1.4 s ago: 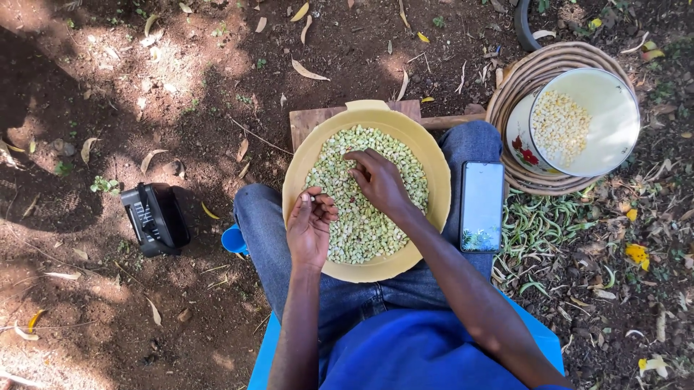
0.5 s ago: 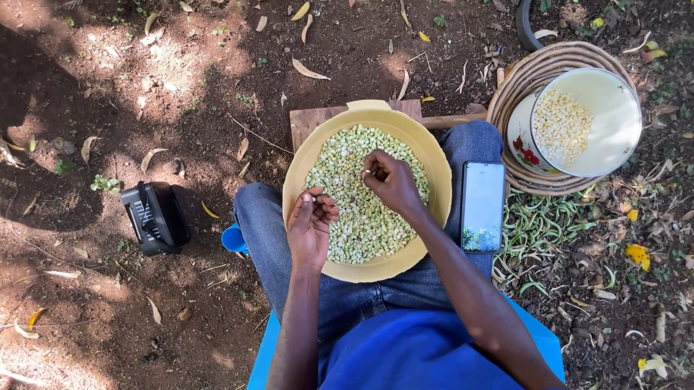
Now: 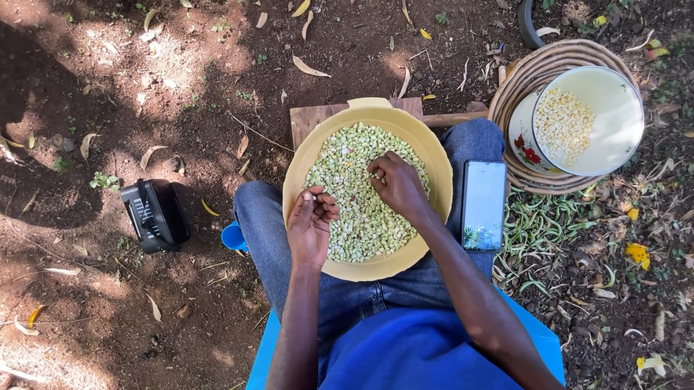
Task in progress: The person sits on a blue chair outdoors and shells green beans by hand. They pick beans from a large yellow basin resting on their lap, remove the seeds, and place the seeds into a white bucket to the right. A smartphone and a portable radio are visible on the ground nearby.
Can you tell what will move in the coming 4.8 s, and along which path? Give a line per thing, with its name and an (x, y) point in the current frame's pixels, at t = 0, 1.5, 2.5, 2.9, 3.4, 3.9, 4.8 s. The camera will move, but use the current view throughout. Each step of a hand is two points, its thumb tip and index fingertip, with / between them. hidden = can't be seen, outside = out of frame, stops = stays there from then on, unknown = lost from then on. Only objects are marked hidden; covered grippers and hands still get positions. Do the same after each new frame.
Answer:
handful of pale bean seeds: (313, 198) (318, 199) (328, 204) (314, 197) stops
left hand: (307, 197)/(319, 189) (311, 198)/(323, 189) (318, 199)/(333, 180) (315, 200)/(317, 183) stops
right hand: (373, 178)/(371, 171) (368, 186)/(372, 179) (345, 200)/(324, 192) (378, 171)/(368, 159) (358, 202)/(355, 193) (360, 197)/(361, 192) (369, 189)/(366, 187)

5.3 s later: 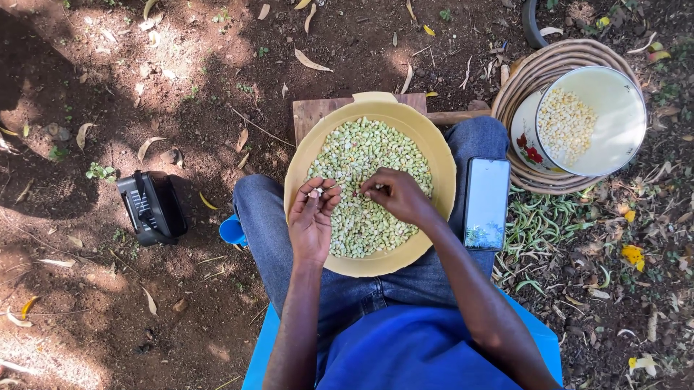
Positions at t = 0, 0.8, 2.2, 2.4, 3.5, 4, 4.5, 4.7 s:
left hand: (314, 194)/(319, 180) (314, 194)/(319, 180) (316, 198)/(318, 179) (315, 196)/(318, 180) (316, 196)/(319, 180) (313, 193)/(325, 182) (331, 208)/(328, 183) (324, 203)/(323, 183)
right hand: (366, 193)/(362, 189) (360, 198)/(359, 194) (371, 197)/(364, 195) (364, 203)/(358, 199) (364, 209)/(357, 203) (358, 201)/(344, 186) (365, 159)/(356, 139) (347, 157)/(342, 141)

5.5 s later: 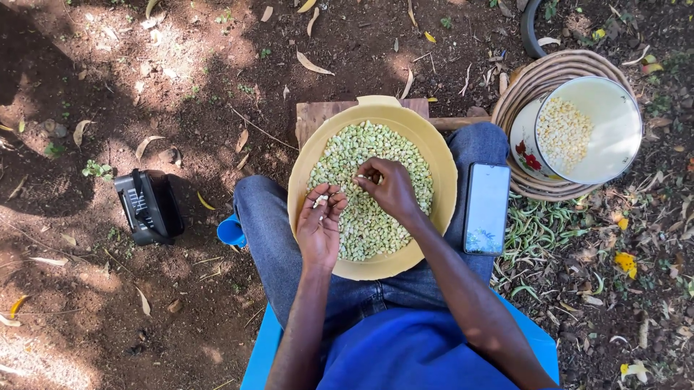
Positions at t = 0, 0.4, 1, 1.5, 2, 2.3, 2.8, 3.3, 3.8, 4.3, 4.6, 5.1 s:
handful of pale bean seeds: (321, 200) (321, 201) (321, 202) (320, 202) (321, 201) (320, 202) (320, 201) (329, 206) (327, 221) (321, 226) hidden hidden
left hand: (324, 202)/(325, 186) (324, 202)/(325, 186) (324, 202)/(325, 186) (325, 203)/(325, 186) (324, 203)/(325, 186) (323, 203)/(324, 187) (322, 203)/(325, 186) (306, 197)/(329, 187) (312, 194)/(323, 211) (302, 198)/(314, 217) stops
right hand: (354, 177)/(358, 174) (379, 164)/(371, 163) (374, 176)/(370, 169) (377, 170)/(372, 168) (364, 168)/(364, 165) (365, 164)/(360, 158) (360, 170)/(359, 168) (350, 187)/(337, 181) (385, 182)/(376, 173) (359, 224)/(362, 222) (374, 191)/(366, 187) (360, 193)/(358, 184)

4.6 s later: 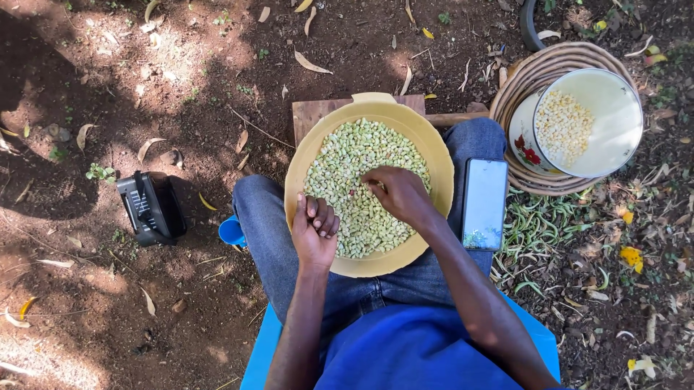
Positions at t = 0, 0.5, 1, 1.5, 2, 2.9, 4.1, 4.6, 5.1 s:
right hand: (370, 189)/(362, 184) (356, 191)/(354, 182) (370, 178)/(366, 181) (360, 196)/(357, 187) (367, 183)/(364, 186) (374, 179)/(371, 182) (356, 195)/(354, 189) (367, 187)/(364, 181) (363, 197)/(355, 188)

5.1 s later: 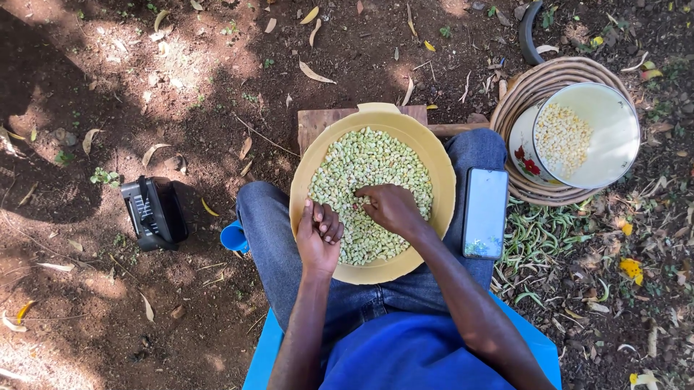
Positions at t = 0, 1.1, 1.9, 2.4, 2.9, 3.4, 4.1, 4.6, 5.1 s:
handful of pale bean seeds: hidden hidden hidden (332, 241) (328, 239) (326, 243) (315, 245) (311, 251) (316, 247)
left hand: (307, 201)/(317, 220) (306, 202)/(317, 220) (321, 207)/(339, 204) (319, 211)/(332, 232) (308, 210)/(322, 231) (305, 213)/(319, 233) (296, 216)/(310, 235) (293, 225)/(309, 244) (301, 221)/(314, 241)
right hand: (365, 204)/(357, 195) (359, 214)/(359, 210) (339, 223)/(327, 212) (375, 187)/(376, 165) (335, 174)/(341, 154) (371, 252)/(366, 248) (345, 242)/(341, 222) (372, 207)/(367, 196) (363, 199)/(368, 186)

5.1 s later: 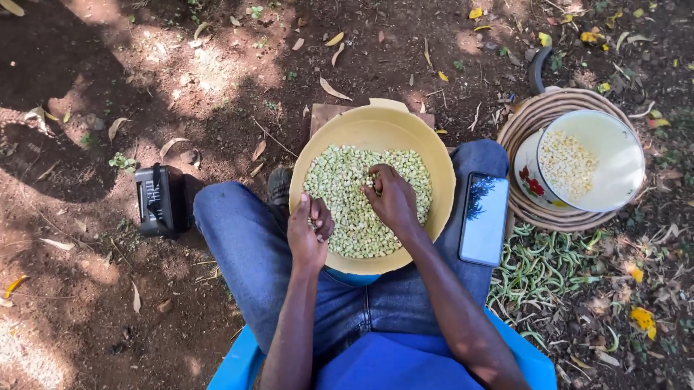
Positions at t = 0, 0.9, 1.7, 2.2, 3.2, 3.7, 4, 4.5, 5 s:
handful of pale bean seeds: (313, 223) (308, 174) (270, 169) (274, 168) (292, 166) (273, 169) (286, 183) (334, 198) (341, 191)
left hand: (302, 196)/(312, 217) (300, 145)/(312, 163) (257, 146)/(272, 150) (259, 146)/(277, 149) (315, 161)/(299, 176) (291, 153)/(284, 176) (268, 154)/(280, 181) (331, 170)/(338, 188) (316, 171)/(338, 169)
right hand: (365, 187)/(371, 174) (373, 180)/(375, 172) (380, 180)/(375, 169) (375, 190)/(374, 181) (373, 174)/(373, 172) (379, 172)/(376, 182) (356, 193)/(351, 184) (359, 196)/(359, 188) (356, 171)/(352, 166)

